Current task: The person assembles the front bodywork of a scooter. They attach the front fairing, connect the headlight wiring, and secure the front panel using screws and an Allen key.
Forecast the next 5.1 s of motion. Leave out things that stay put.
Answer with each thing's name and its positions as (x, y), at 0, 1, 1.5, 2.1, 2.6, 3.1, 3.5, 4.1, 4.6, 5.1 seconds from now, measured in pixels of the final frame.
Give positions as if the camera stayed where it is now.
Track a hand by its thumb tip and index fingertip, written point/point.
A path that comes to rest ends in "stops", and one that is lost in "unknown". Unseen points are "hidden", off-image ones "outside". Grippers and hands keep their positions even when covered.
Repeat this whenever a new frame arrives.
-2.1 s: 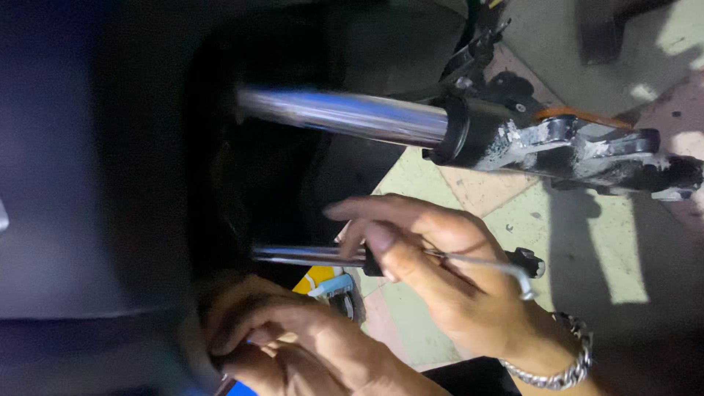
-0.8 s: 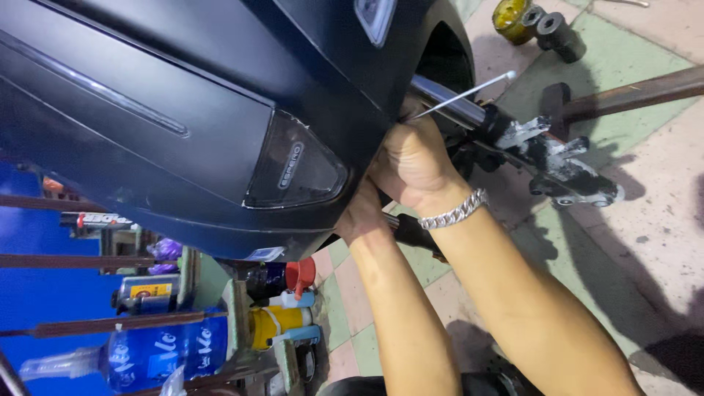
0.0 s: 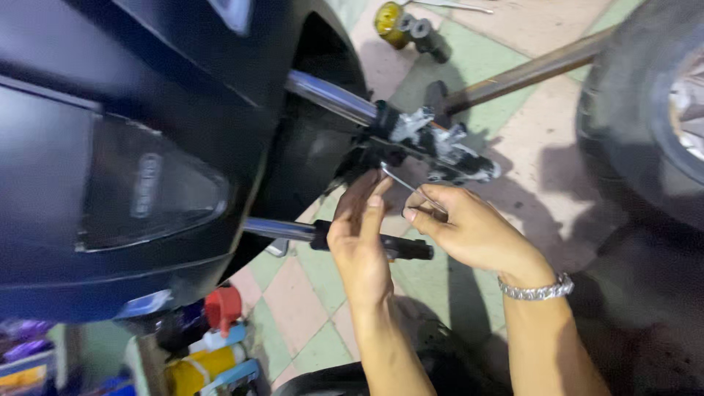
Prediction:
silver Allen key: (410, 188) (439, 250) (446, 266) (359, 295) (390, 277) (424, 270) (412, 241) hidden hidden hidden
left hand: (377, 193)/(370, 167) (539, 211)/(527, 218) (429, 251)/(430, 251) (362, 279)/(363, 275) (390, 263)/(387, 260) (410, 240)/(411, 242) (401, 247)/(394, 244) (326, 190)/(291, 162) (302, 221)/(261, 172) (302, 233)/(257, 178)
right hand: (409, 217)/(412, 216) (526, 250)/(529, 254) (435, 205)/(426, 204) (412, 207)/(404, 211) (419, 217)/(413, 219) (418, 263)/(419, 269) (423, 249)/(433, 252) (347, 178)/(387, 147) (356, 210)/(381, 181) (311, 225)/(342, 209)

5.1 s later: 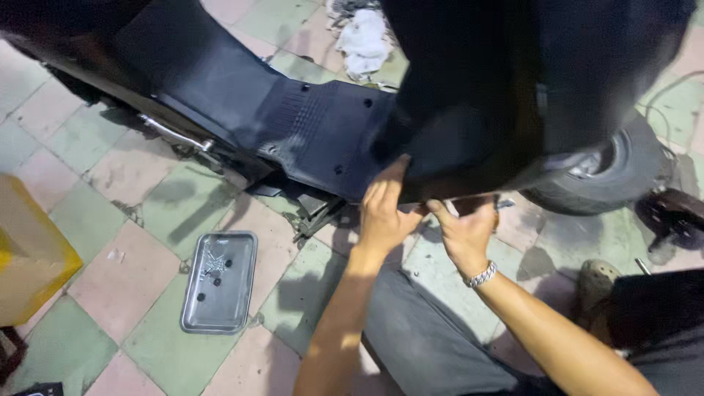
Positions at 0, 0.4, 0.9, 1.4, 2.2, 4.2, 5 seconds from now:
left hand: (433, 202)/(404, 156) (514, 189)/(454, 132) (496, 251)/(454, 240) (608, 235)/(610, 218) outside outside outside
right hand: (430, 199)/(464, 179) (517, 180)/(540, 162) (518, 281)/(543, 202) (654, 232)/(635, 188) outside outside outside

